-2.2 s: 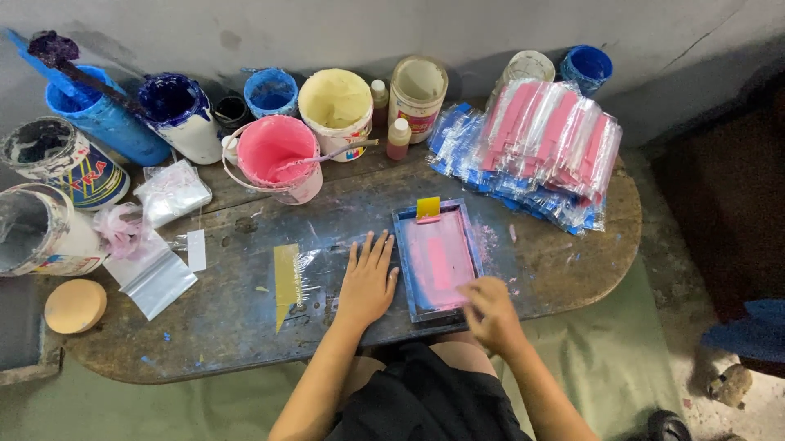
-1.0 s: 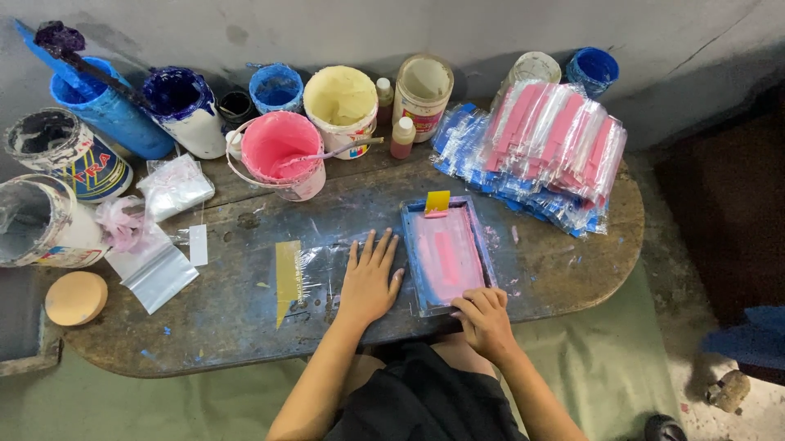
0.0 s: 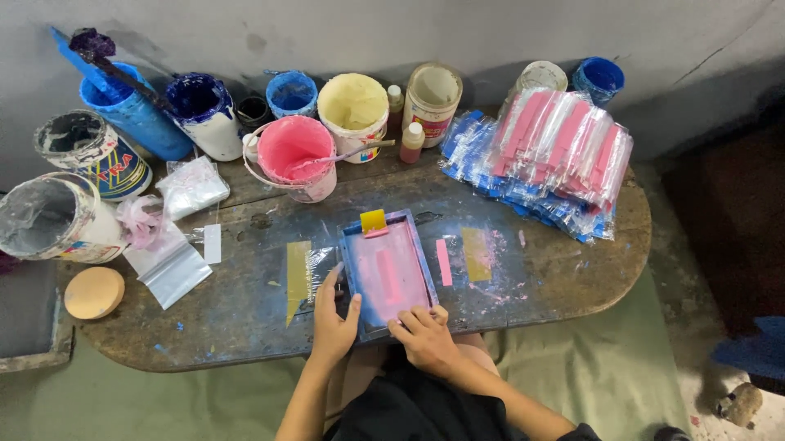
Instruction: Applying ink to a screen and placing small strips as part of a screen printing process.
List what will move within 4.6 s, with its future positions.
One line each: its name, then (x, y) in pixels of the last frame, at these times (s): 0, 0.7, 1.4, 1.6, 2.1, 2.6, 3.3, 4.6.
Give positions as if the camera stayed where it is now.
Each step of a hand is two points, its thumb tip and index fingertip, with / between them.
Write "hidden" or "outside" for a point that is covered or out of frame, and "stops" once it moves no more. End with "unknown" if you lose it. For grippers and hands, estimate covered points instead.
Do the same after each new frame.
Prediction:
small blue screen printing frame with pink mesh: (389, 272) (404, 265) stops
small yellow squeegee: (373, 222) (393, 216) (391, 216) (391, 216) (392, 221) (393, 253) (395, 279) (379, 254)
left hand: (356, 296)/(341, 267) (375, 295)/(363, 258) (376, 296)/(358, 256) (375, 295)/(355, 252) (369, 292)/(352, 253) (369, 291)/(356, 256) (370, 291)/(356, 255) (372, 289)/(361, 261)
right hand: (412, 327)/(394, 324) (416, 318)/(404, 316) (407, 327)/(410, 304) (429, 290)/(426, 276) (397, 222)/(401, 216) (406, 256)/(401, 254) (411, 282)/(403, 277) (393, 250)/(379, 250)

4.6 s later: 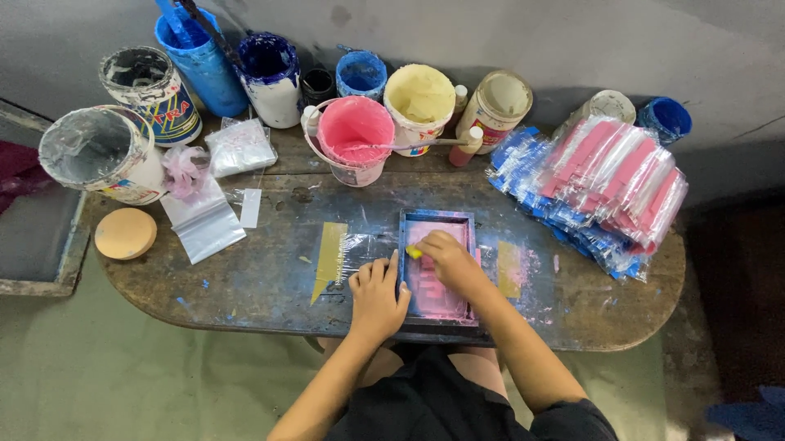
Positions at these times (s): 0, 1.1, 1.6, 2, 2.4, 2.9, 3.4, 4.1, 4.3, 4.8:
small yellow squeegee: (416, 251) (435, 231) (442, 309) (450, 223) (452, 270) (441, 305) (440, 228) (439, 215) stops
left hand: (403, 284)/(397, 255) (403, 283)/(396, 254) (403, 284)/(397, 254) (403, 283)/(397, 254) (404, 282)/(397, 253) (406, 284)/(396, 251) (403, 284)/(396, 253) (402, 284)/(391, 249) (405, 281)/(391, 260) (406, 278)/(395, 284)
right hand: (427, 249)/(413, 247) (446, 239)/(432, 231) (457, 307)/(442, 306) (461, 226)/(455, 223) (468, 275)/(457, 269) (453, 312)/(444, 309) (449, 228)/(445, 220) (505, 225)/(500, 221) (522, 266)/(512, 262) (505, 290)/(490, 280)

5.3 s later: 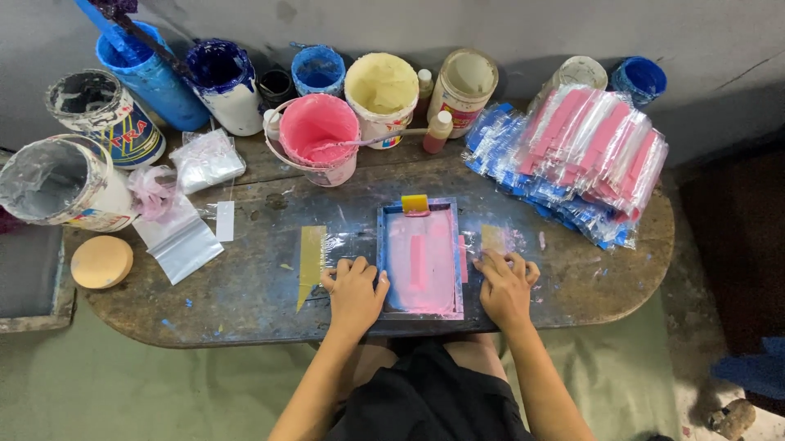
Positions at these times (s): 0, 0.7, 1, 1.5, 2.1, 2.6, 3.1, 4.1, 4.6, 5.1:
small blue screen printing frame with pink mesh: (420, 260) (374, 256) (386, 259) (384, 256) (373, 257) (353, 252) (295, 262) (391, 259) (387, 255) (385, 256)
small yellow squeegee: (415, 205) (365, 202) (382, 205) (379, 202) (365, 202) (339, 197) (266, 208) (387, 204) (382, 204) (380, 204)
left hand: (384, 273)/(375, 279) (339, 275)/(330, 281) (352, 273)/(343, 279) (350, 272)/(340, 278) (338, 275)/(328, 282) (318, 277)/(309, 286) (260, 298)/(255, 310) (355, 274)/(347, 280) stops
right hand: (492, 272)/(476, 266) (495, 258)/(490, 257) (497, 259)/(495, 251) (495, 260)/(492, 250) (495, 258)/(492, 253) (488, 261)/(487, 255) (365, 298)/(360, 273) (505, 265)/(496, 250) (504, 261)/(491, 250) (505, 261)/(489, 253)

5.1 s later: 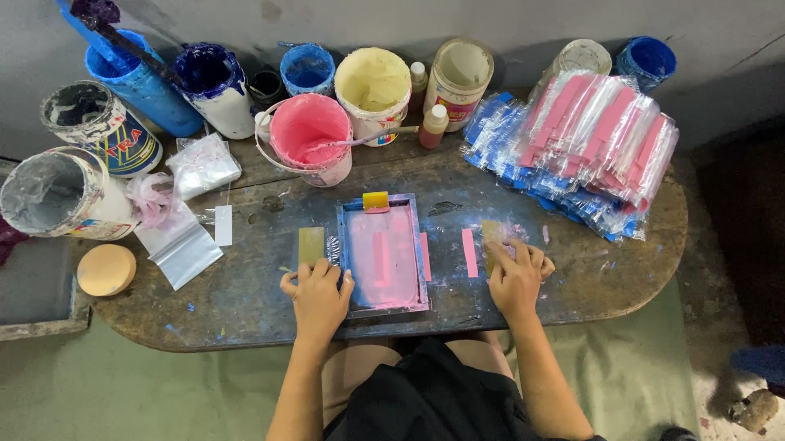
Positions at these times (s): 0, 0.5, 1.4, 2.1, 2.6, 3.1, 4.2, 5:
small yellow squeegee: (375, 202) (375, 202) (375, 202) (377, 204) (377, 245) (378, 260) (380, 288) (376, 231)
right hand: (505, 256)/(488, 248) (500, 258)/(485, 250) (510, 248)/(499, 240) (383, 204)/(380, 199) (387, 248)/(382, 245) (390, 265)/(384, 263) (390, 289)/(386, 289) (397, 236)/(377, 229)

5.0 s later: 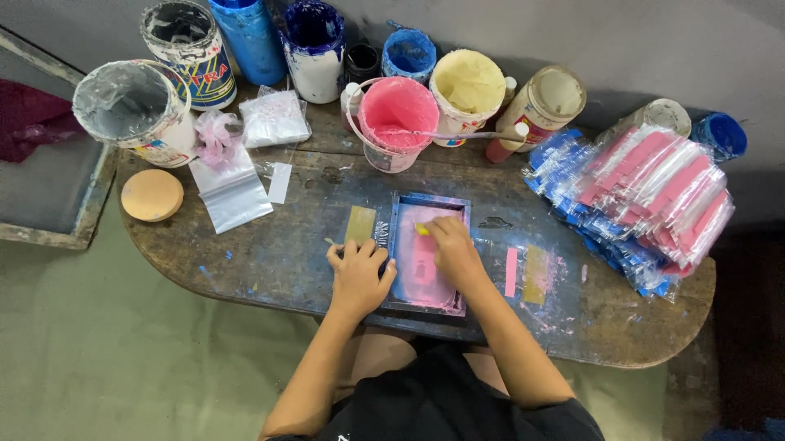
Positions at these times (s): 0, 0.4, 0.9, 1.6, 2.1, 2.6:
small yellow squeegee: (423, 229) (418, 286) (445, 212) (430, 290) (426, 217) (423, 296)
right hand: (442, 239)/(425, 227) (433, 290)/(420, 281) (459, 218)/(449, 212) (441, 294)/(431, 293) (439, 222)/(427, 217) (441, 299)/(424, 292)

